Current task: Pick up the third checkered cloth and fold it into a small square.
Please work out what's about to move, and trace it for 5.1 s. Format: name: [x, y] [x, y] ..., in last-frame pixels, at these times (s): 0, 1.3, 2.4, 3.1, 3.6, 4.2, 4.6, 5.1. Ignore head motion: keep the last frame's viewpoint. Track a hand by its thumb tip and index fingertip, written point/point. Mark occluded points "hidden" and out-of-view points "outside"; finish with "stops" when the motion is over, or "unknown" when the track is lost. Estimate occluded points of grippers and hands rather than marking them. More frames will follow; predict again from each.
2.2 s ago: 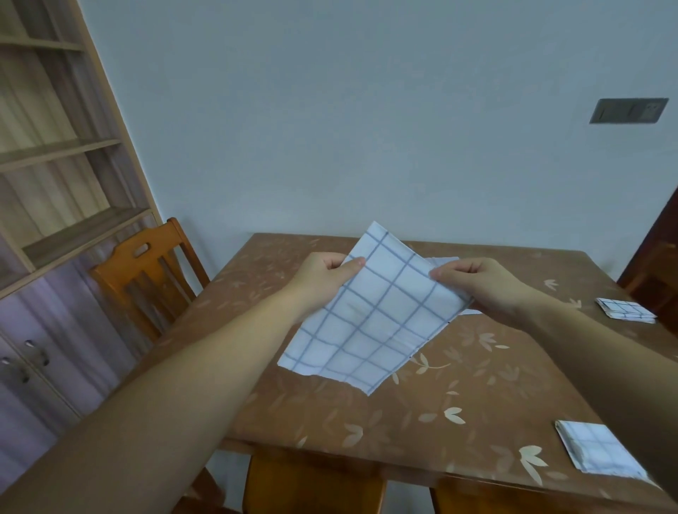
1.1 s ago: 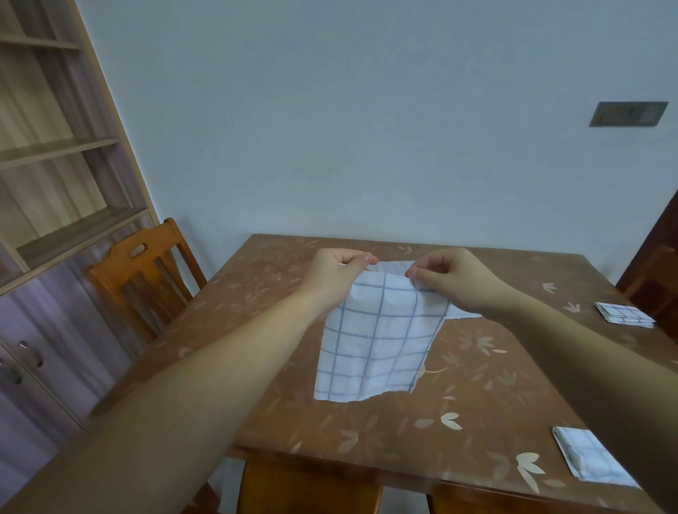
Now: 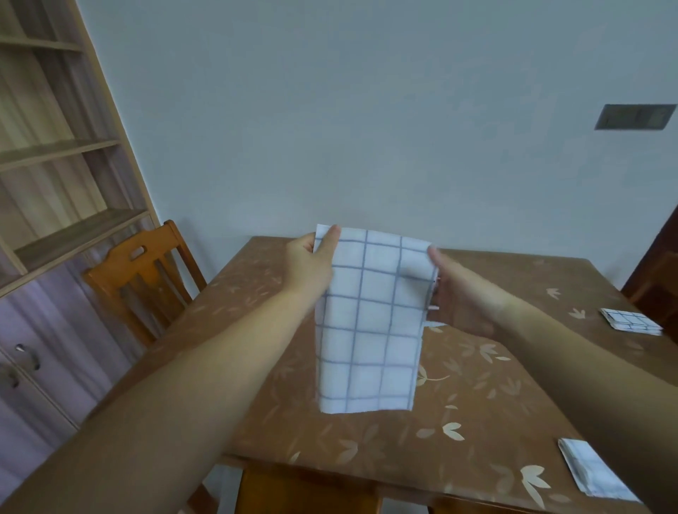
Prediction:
white checkered cloth: [372, 320] [402, 296] [452, 371] [455, 384] [450, 357] [426, 351] [428, 366] [430, 366]
left hand: [336, 225]/[332, 255] [352, 273]/[351, 251] [429, 287]/[447, 273] [427, 317]/[422, 323] [430, 292]/[438, 300] [433, 293]/[434, 296] [427, 289]/[430, 295] [427, 285]/[427, 289]
right hand: [419, 256]/[393, 274] [449, 267]/[448, 257] [430, 292]/[457, 324] [466, 311]/[468, 323] [497, 304]/[480, 308] [497, 317]/[503, 318] [504, 323]/[509, 331] [495, 320]/[516, 331]

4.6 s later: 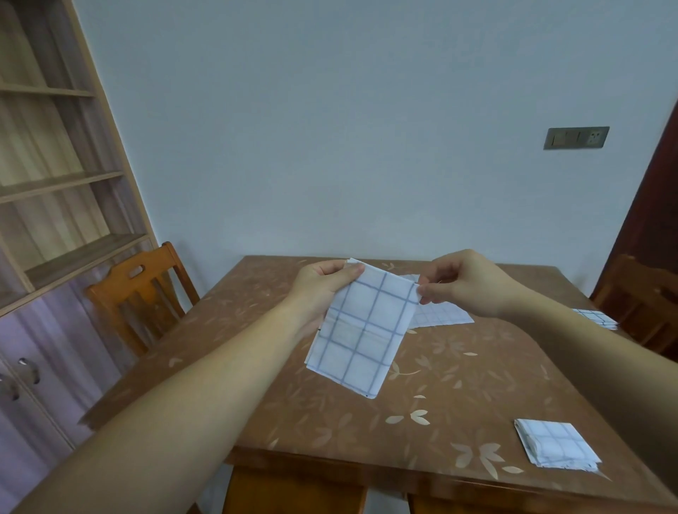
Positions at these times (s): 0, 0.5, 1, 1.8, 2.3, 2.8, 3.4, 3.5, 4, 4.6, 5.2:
white checkered cloth: [363, 327] [365, 328] [372, 317] [390, 331] [377, 337] [372, 327] [388, 295] [387, 295] [385, 287] [399, 309] [395, 286]
left hand: [362, 268]/[365, 273] [362, 265]/[363, 269] [357, 258]/[356, 261] [392, 280]/[387, 285] [387, 265]/[383, 272] [385, 272]/[383, 275] [366, 295]/[367, 299] [365, 293]/[368, 298] [355, 288]/[365, 280] [353, 288]/[372, 292] [379, 292]/[378, 287]
right hand: [420, 290]/[423, 296] [412, 288]/[428, 296] [416, 270]/[409, 275] [401, 279]/[395, 290] [397, 309]/[409, 326] [392, 327]/[391, 319] [407, 282]/[399, 284] [406, 288]/[399, 292] [420, 292]/[400, 282] [438, 286]/[424, 289] [411, 287]/[405, 303]

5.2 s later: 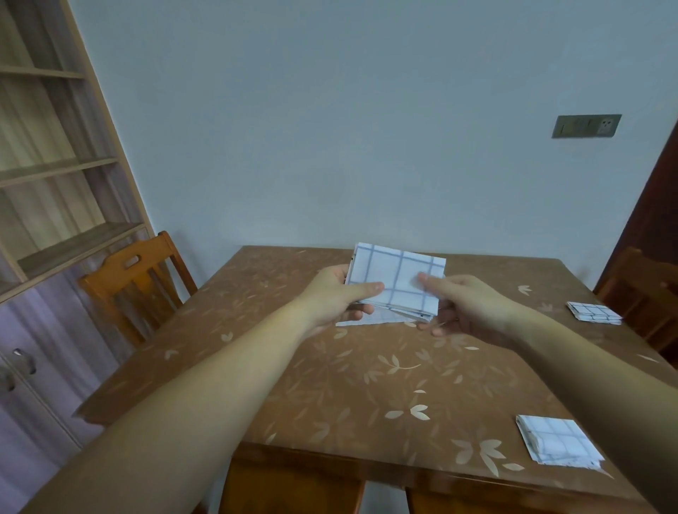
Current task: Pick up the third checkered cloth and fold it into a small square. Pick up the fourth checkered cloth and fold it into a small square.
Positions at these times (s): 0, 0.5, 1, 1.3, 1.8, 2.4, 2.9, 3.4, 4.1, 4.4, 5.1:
white checkered cloth: [397, 281] [388, 277] [398, 294] [399, 291] [396, 260] [357, 306] [296, 387] [285, 389] [295, 382] stops
white checkered cloth: [371, 316] [371, 316] [371, 316] [371, 316] [371, 316] [371, 316] [371, 316] [371, 316] [371, 316] [371, 316] [374, 268]
left hand: [381, 287]/[380, 281] [385, 278]/[390, 287] [396, 302]/[398, 309] [390, 305]/[383, 319] [399, 290]/[400, 290] [336, 314]/[340, 320] [273, 391]/[271, 392] [257, 404]/[256, 394] [321, 311]/[323, 298] [358, 315]/[354, 303] [369, 312]/[359, 301]
right hand: [414, 282]/[409, 299] [405, 282]/[396, 295] [410, 288]/[412, 307] [418, 275]/[423, 300] [427, 257]/[419, 287] [377, 321]/[374, 325] [319, 398]/[320, 408] [309, 406]/[313, 408] [358, 328]/[369, 324] [381, 326]/[389, 319] [391, 311]/[407, 303]

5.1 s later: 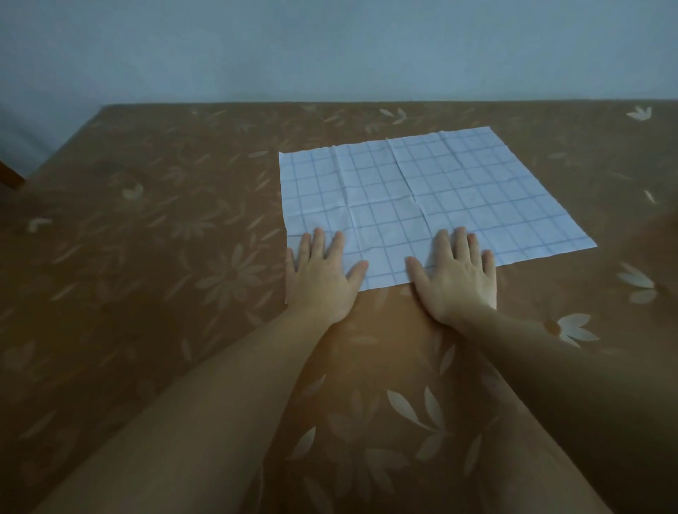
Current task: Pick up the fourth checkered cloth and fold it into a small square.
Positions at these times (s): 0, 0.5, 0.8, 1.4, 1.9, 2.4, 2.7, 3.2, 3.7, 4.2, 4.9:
white checkered cloth: [417, 205] [415, 230] [402, 273] [416, 415] outside outside [450, 495] [453, 485] outside outside hidden
left hand: [360, 258]/[337, 229] [350, 290]/[345, 300] [356, 346]/[341, 379] [272, 442]/[292, 437] outside outside [408, 456]/[412, 399] [418, 435]/[408, 426] [475, 457]/[438, 411] [258, 477]/[220, 413] unknown
right hand: [413, 256]/[445, 229] [370, 321]/[400, 256] [377, 353]/[356, 343] outside outside [497, 502]/[505, 437] [481, 473]/[495, 398] [485, 453]/[480, 436] [574, 458]/[580, 473] outside unknown

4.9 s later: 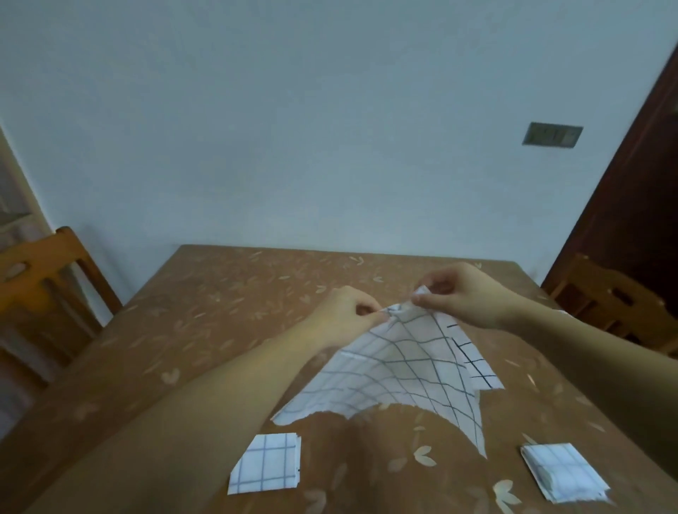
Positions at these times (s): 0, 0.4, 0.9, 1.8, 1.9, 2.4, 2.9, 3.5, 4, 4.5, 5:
white checkered cloth: [400, 362] [367, 384] [349, 401] [347, 457] [352, 436] [324, 382] [316, 409] [340, 374] [344, 327] [325, 410] [324, 425]
left hand: [387, 313]/[385, 321] [355, 315]/[355, 330] [338, 329]/[324, 346] [313, 291]/[303, 277] [292, 276]/[292, 270] [336, 328]/[329, 297] [336, 337]/[321, 330] [271, 334]/[264, 333] [259, 269]/[267, 266] [322, 302]/[318, 312] [327, 298]/[318, 314]
right hand: [410, 297]/[415, 302] [406, 285]/[416, 307] [449, 266]/[450, 272] [336, 333]/[350, 351] [358, 290]/[359, 306] [347, 281]/[341, 298] [342, 287]/[386, 295] [395, 271]/[398, 276] [420, 270]/[408, 277] [400, 338]/[387, 314] [342, 325]/[348, 350]

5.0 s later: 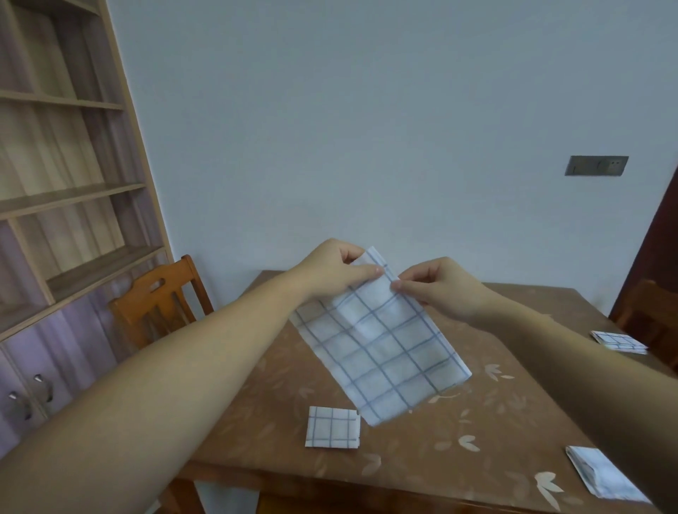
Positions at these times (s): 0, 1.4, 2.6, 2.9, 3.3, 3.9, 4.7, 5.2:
white checkered cloth: [379, 339] [395, 287] [395, 309] [392, 299] [391, 297] [398, 331] [412, 323] [393, 276]
left hand: [381, 268]/[376, 275] [353, 261]/[374, 274] [363, 289]/[366, 286] [354, 268]/[363, 264] [353, 258]/[366, 262] [404, 289]/[394, 301] [403, 287]/[399, 300] [377, 253]/[366, 282]
right hand: [389, 283]/[393, 299] [428, 245]/[426, 256] [449, 291]/[436, 294] [443, 281]/[431, 273] [440, 271]/[433, 279] [409, 262]/[410, 283] [413, 249]/[424, 272] [404, 278]/[394, 281]

